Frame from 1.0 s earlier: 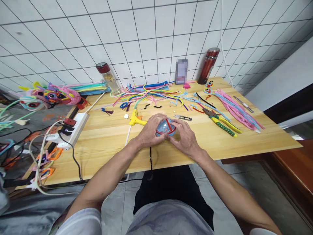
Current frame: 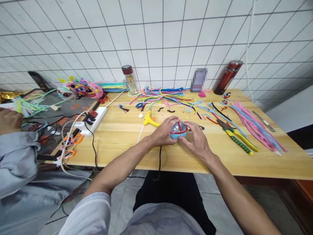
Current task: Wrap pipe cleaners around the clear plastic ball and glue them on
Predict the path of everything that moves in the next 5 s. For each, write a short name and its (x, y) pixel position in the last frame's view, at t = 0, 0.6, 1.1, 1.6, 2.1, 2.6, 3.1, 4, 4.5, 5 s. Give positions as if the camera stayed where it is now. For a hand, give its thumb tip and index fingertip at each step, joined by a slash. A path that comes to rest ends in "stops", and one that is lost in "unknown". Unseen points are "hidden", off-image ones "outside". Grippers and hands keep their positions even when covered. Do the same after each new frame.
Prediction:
clear plastic ball wrapped in blue and red pipe cleaners: (179, 131) (124, 108) (134, 109) (158, 119) (161, 125) stops
yellow hot glue gun: (149, 120) (148, 121) (172, 110) (187, 114) (182, 119) stops
left hand: (178, 138)/(181, 120) (138, 117)/(109, 95) (143, 118)/(124, 98) (162, 129)/(156, 111) (163, 136)/(161, 116) (164, 136)/(163, 116) stops
right hand: (180, 136)/(183, 123) (150, 125)/(152, 118) (173, 117)/(169, 114) (187, 119)/(183, 124) (183, 122)/(180, 129) (182, 123)/(179, 130) (181, 124)/(181, 130) stops

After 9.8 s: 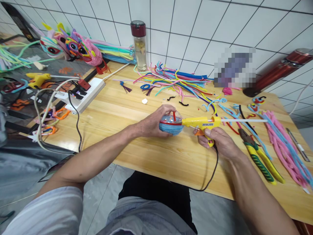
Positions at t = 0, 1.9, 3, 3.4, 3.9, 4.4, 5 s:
clear plastic ball wrapped in blue and red pipe cleaners: (171, 123) (156, 126) (188, 134) (188, 134) (187, 134) (185, 133) (183, 131)
yellow hot glue gun: (203, 123) hidden (127, 117) stops
left hand: (170, 136)/(178, 112) (163, 140)/(156, 109) (186, 148)/(196, 124) (186, 147)/(196, 124) (187, 149)/(195, 125) (185, 145)/(193, 124) (185, 144)/(188, 117)

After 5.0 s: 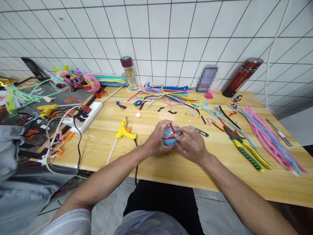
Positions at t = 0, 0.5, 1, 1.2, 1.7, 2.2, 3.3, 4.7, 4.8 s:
clear plastic ball wrapped in blue and red pipe cleaners: (171, 135) (169, 137) (172, 138) (173, 138) (174, 141) (172, 142) (168, 144) stops
left hand: (176, 147)/(172, 122) (169, 134)/(168, 120) (177, 146)/(168, 129) (179, 150)/(168, 129) (169, 135)/(169, 134) (173, 137)/(171, 133) (170, 139)/(176, 137) (166, 138)/(172, 137) (167, 138)/(172, 137)
right hand: (177, 142)/(172, 137) (178, 144)/(172, 140) (186, 152)/(183, 140) (185, 154)/(184, 139) (177, 151)/(184, 138) (176, 152)/(182, 138) (169, 152)/(175, 137) (167, 152)/(176, 134) (167, 153)/(173, 136)

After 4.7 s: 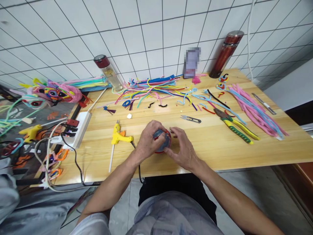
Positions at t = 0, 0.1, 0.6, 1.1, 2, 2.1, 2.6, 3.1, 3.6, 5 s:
clear plastic ball wrapped in blue and red pipe cleaners: (161, 140) (161, 140) (159, 141) (158, 142) (157, 141) (158, 140) (157, 141) (155, 141) (155, 142) (168, 131)
left hand: (160, 134)/(166, 132) (161, 134)/(165, 132) (157, 131)/(161, 130) (156, 135)/(161, 133) (157, 136)/(160, 133) (157, 136)/(160, 133) (152, 135)/(157, 125) (162, 153)/(148, 124) (161, 157)/(144, 124) (172, 141)/(156, 125)
right hand: (164, 148)/(169, 129) (164, 148)/(166, 131) (164, 147)/(167, 132) (163, 147)/(165, 132) (162, 147)/(165, 132) (162, 147)/(165, 132) (162, 147)/(165, 132) (162, 151)/(166, 136) (168, 155)/(175, 133) (186, 130)/(189, 120)

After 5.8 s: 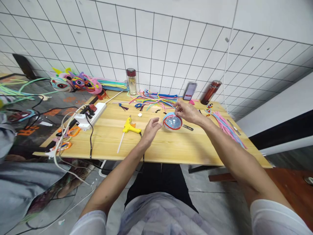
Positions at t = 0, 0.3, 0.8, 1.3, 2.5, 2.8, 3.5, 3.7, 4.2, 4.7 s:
left hand: (163, 124)/(160, 118) (171, 132)/(166, 113) (168, 122)/(167, 115) (167, 120)/(166, 114) (165, 120)/(163, 114) (165, 120)/(163, 114) (165, 119)/(164, 114) (168, 120)/(165, 114) (170, 121)/(167, 114) (166, 120)/(166, 115)
right hand: (178, 114)/(173, 108) (175, 115)/(170, 111) (174, 113)/(172, 108) (176, 123)/(176, 113) (178, 120)/(176, 114) (178, 120)/(175, 114) (178, 119)/(176, 115) (177, 120)/(175, 114) (177, 121)/(176, 115) (175, 122)/(175, 115)

